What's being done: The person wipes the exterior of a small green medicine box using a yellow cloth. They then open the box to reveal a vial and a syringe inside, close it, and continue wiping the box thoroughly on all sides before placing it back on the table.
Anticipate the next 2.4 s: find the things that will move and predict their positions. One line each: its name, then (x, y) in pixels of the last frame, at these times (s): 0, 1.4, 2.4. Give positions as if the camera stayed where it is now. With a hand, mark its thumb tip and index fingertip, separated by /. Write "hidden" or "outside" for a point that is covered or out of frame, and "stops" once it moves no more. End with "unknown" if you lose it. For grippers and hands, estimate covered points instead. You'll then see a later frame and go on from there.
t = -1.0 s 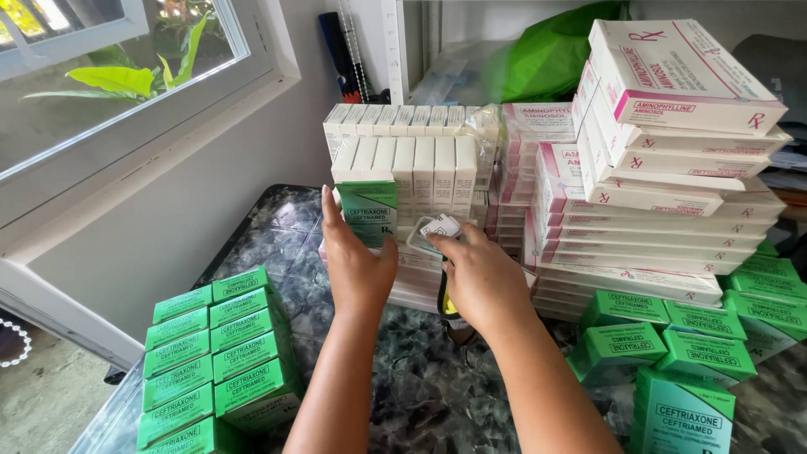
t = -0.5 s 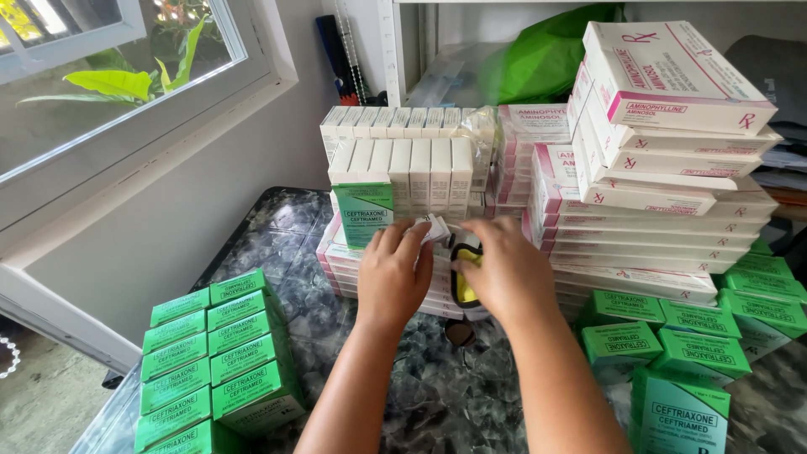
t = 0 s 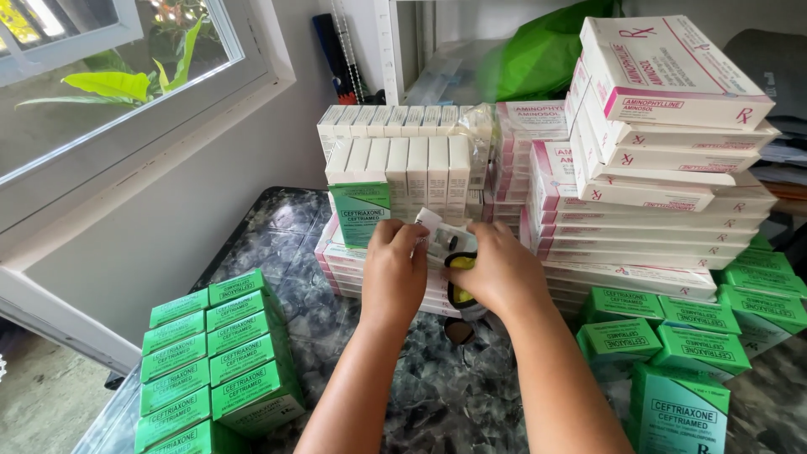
left hand: (421, 242)/(422, 232) (432, 265)/(447, 233) (427, 266)/(452, 238)
right hand: (448, 276)/(475, 225) (467, 276)/(467, 241) (464, 275)/(462, 246)

